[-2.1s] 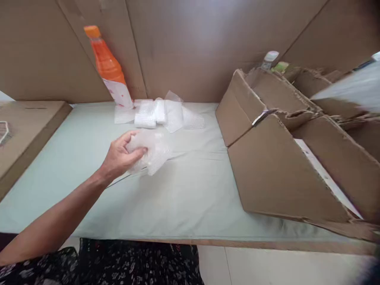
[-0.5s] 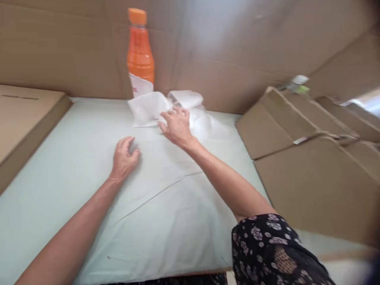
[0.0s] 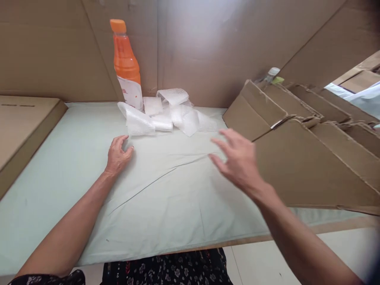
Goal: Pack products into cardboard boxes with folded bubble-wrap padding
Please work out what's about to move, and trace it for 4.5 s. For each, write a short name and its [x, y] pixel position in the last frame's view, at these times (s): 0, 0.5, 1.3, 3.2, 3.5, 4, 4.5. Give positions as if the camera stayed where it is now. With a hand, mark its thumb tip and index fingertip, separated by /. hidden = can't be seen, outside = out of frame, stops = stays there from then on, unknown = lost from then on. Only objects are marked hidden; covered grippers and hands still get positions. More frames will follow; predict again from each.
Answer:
cardboard box with white product carton: [312, 166] [296, 167] [166, 176] [197, 179] [191, 181] [192, 180] [182, 184]
bubble-wrap sheet: [137, 120] [137, 120] [137, 120] [137, 120] [136, 124] [194, 115] [202, 129]
left hand: [132, 147]/[130, 137] [127, 145]/[125, 135] [103, 217]/[107, 184] [137, 220]/[131, 163] [142, 224]/[132, 164] [142, 218]/[134, 164] [144, 216]/[146, 192]
right hand: [214, 150]/[213, 137] [285, 165]/[308, 167] [200, 203]/[194, 195] [139, 115]/[133, 118] [137, 118]/[129, 122] [210, 122]/[205, 126] [216, 206]/[212, 192]

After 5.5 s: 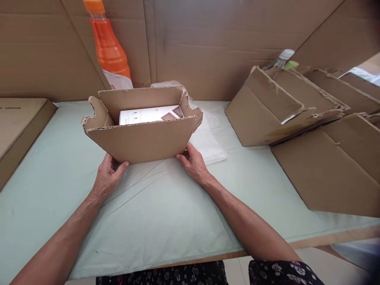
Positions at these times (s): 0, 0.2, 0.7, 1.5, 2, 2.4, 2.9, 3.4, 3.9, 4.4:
bubble-wrap sheet: [209, 146] [209, 146] [203, 143] [175, 208] [174, 205] [174, 221] [169, 229] [174, 227] [173, 222] [166, 87]
left hand: [128, 162]/[122, 157] [127, 163]/[121, 157] [117, 166]/[106, 146] [165, 227]/[162, 203] [170, 237]/[168, 212] [163, 226]/[162, 204] [159, 235]/[155, 196] [159, 229]/[161, 217] [143, 218]/[146, 203] [102, 140]/[107, 132]
right hand: [179, 155]/[176, 142] [201, 156]/[194, 146] [220, 162]/[211, 158] [194, 225]/[191, 211] [188, 230]/[179, 224] [186, 222]/[184, 206] [177, 231]/[178, 225] [182, 225]/[181, 218] [182, 220]/[179, 211] [155, 72]/[168, 73]

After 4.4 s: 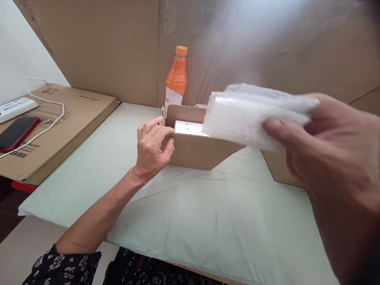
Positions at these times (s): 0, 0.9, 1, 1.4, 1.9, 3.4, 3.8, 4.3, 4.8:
cardboard box with white product carton: [199, 141] [194, 140] [192, 142] [194, 140] [191, 138] [175, 162] [103, 136] [125, 121] [153, 103]
bubble-wrap sheet: [252, 116] [166, 124] [165, 125] [165, 124] [167, 121] [135, 171] [74, 145] hidden hidden
left hand: [169, 137]/[175, 133] [164, 144]/[175, 129] [163, 144]/[175, 128] [164, 145]/[175, 129] [167, 148]/[157, 125] [139, 209]/[123, 162] [98, 169]/[66, 149] unknown
right hand: [253, 107]/[256, 108] [159, 116]/[163, 116] [157, 117]/[163, 116] [167, 125]/[171, 126] [187, 114]/[185, 117] [185, 185]/[191, 174] [143, 151]/[148, 135] [142, 151]/[138, 142] [141, 153]/[135, 147]

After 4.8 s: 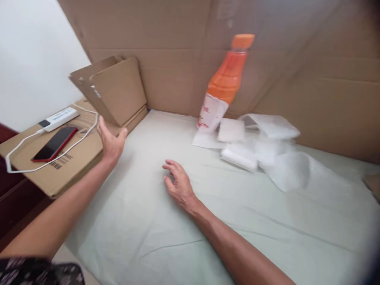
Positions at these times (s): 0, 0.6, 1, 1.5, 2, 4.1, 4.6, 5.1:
cardboard box with purple tissue packs: [374, 188] [374, 188] [374, 188] outside outside [172, 193] [173, 177] [173, 171]
long folded bubble-wrap strip: [232, 131] [232, 131] [232, 131] [232, 131] [232, 131] [233, 132] [349, 167] [328, 221]
left hand: [134, 138]/[113, 120] [161, 174]/[160, 159] outside/[261, 283] outside/[261, 279] outside [169, 180]/[166, 172] [162, 193]/[160, 180] [160, 197]/[154, 190]
right hand: [165, 176]/[160, 168] [158, 225]/[161, 209] outside unknown

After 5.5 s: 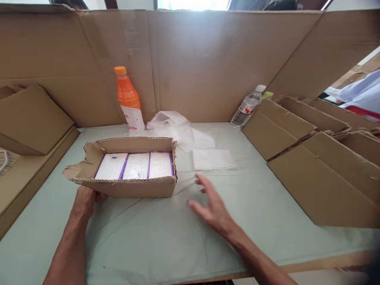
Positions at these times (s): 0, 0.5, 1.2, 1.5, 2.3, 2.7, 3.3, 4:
cardboard box with purple tissue packs: [128, 169] [127, 141] [125, 139] [121, 138] [125, 141] stops
long folded bubble-wrap strip: [214, 159] [214, 159] [214, 159] [214, 159] [208, 161] [164, 201] [152, 207] [152, 209]
left hand: [101, 188]/[99, 189] [103, 171]/[98, 162] [109, 172]/[94, 161] [115, 172]/[101, 155] [120, 179]/[118, 173] [140, 200]/[138, 191] [129, 211]/[119, 193] [124, 235]/[122, 224]
right hand: [192, 198]/[197, 173] [157, 161]/[159, 148] [167, 148]/[164, 139] [155, 164]/[154, 151] [197, 166]/[196, 167] [151, 238]/[144, 212] [196, 190]/[192, 187] [181, 193]/[180, 178]

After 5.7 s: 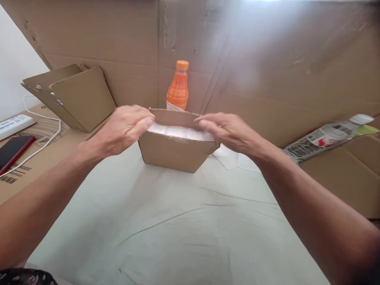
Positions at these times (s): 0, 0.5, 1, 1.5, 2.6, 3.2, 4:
cardboard box with purple tissue packs: [177, 142] [178, 141] [139, 202] [153, 181] outside [64, 139] hidden
long folded bubble-wrap strip: [179, 132] [178, 128] [140, 197] [151, 178] hidden hidden hidden
left hand: [148, 118]/[143, 117] [155, 145]/[151, 130] [96, 253]/[71, 212] [115, 237]/[102, 184] [22, 180]/outside [174, 187]/[173, 171] [202, 250]/[212, 229]
right hand: [205, 121]/[206, 133] [195, 155]/[203, 136] [188, 207]/[190, 176] [172, 196]/[177, 184] [126, 181]/[121, 175] [128, 252]/[129, 227] outside

